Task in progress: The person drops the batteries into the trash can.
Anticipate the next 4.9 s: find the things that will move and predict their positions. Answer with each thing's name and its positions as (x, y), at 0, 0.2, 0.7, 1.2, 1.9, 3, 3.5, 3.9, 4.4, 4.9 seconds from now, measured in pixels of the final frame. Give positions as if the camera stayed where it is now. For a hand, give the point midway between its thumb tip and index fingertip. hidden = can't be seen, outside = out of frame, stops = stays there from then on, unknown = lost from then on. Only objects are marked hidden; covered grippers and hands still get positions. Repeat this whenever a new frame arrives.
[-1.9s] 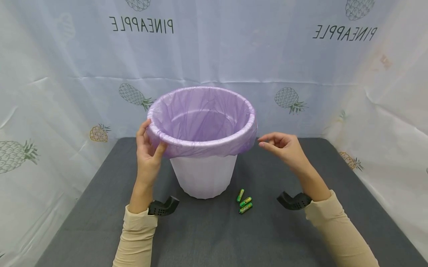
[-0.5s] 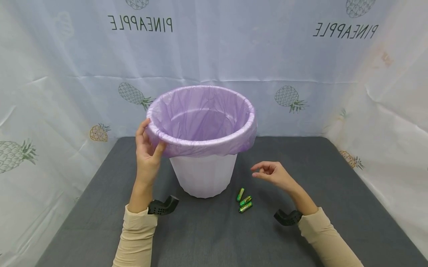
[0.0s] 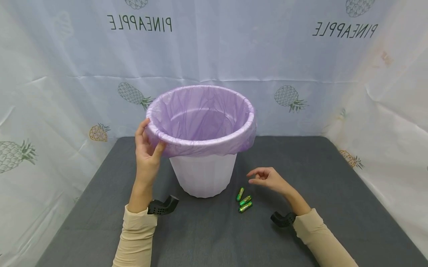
green and yellow battery: (240, 194) (240, 194) (240, 194) (240, 194) (242, 191) (249, 185) (252, 180) (255, 172) (258, 166) (259, 158)
right hand: (250, 181) (248, 185) (243, 191) (242, 193) (247, 192) (255, 188) (259, 182) (263, 175) (265, 168) (267, 160)

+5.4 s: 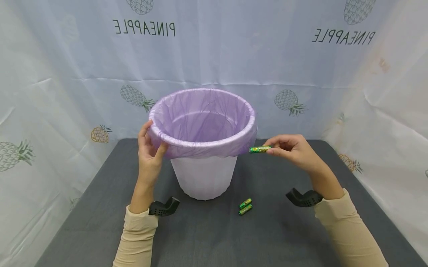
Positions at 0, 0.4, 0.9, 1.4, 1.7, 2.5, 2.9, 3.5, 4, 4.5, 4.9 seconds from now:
green and yellow battery: (259, 149) (260, 140) (257, 129) (245, 120) (242, 122) hidden hidden hidden hidden hidden hidden
right hand: (268, 151) (268, 142) (266, 132) (254, 124) (250, 122) (256, 126) (261, 137) (260, 158) (256, 170) (251, 185) (251, 190)

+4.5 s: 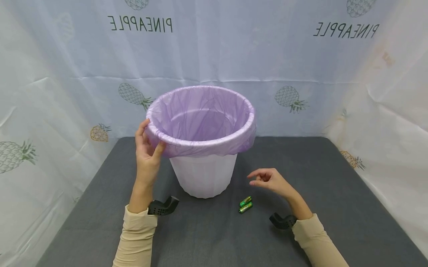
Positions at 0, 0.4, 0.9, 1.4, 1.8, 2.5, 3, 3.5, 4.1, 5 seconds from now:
green and yellow battery: (245, 201) (245, 201) (245, 201) (245, 202) (243, 201) (244, 198) (244, 194) (246, 188) (247, 181) (253, 170)
right hand: (251, 183) (251, 188) (251, 195) (250, 199) (249, 200) (249, 200) (250, 197) (253, 192) (256, 185) (262, 173)

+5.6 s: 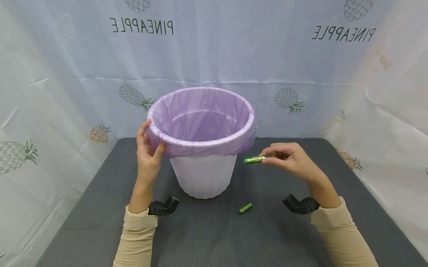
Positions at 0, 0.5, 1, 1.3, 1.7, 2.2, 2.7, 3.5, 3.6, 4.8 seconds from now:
green and yellow battery: (254, 159) (256, 151) (257, 141) (254, 136) (248, 127) (237, 123) (225, 134) hidden hidden hidden
right hand: (264, 162) (266, 154) (267, 144) (264, 139) (259, 131) (248, 124) (249, 124) (254, 174) (252, 177) (250, 204)

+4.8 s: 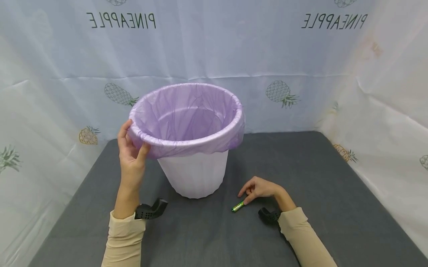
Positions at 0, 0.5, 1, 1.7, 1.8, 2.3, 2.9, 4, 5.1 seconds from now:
green and yellow battery: (239, 206) (238, 205) (238, 203) (236, 198) (237, 195) (238, 190) (238, 181) (242, 163) (232, 140)
right hand: (242, 203) (243, 205) (243, 204) (243, 198) (243, 197) (244, 191) (245, 184) (253, 165) (244, 142)

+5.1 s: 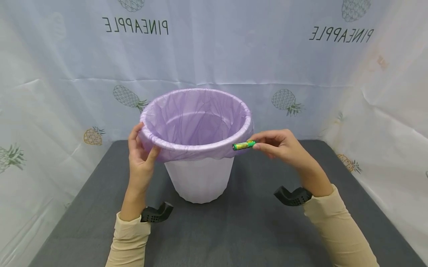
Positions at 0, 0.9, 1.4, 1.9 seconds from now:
green and yellow battery: (244, 145) (229, 129) hidden hidden
right hand: (254, 147) (239, 133) (238, 132) unknown

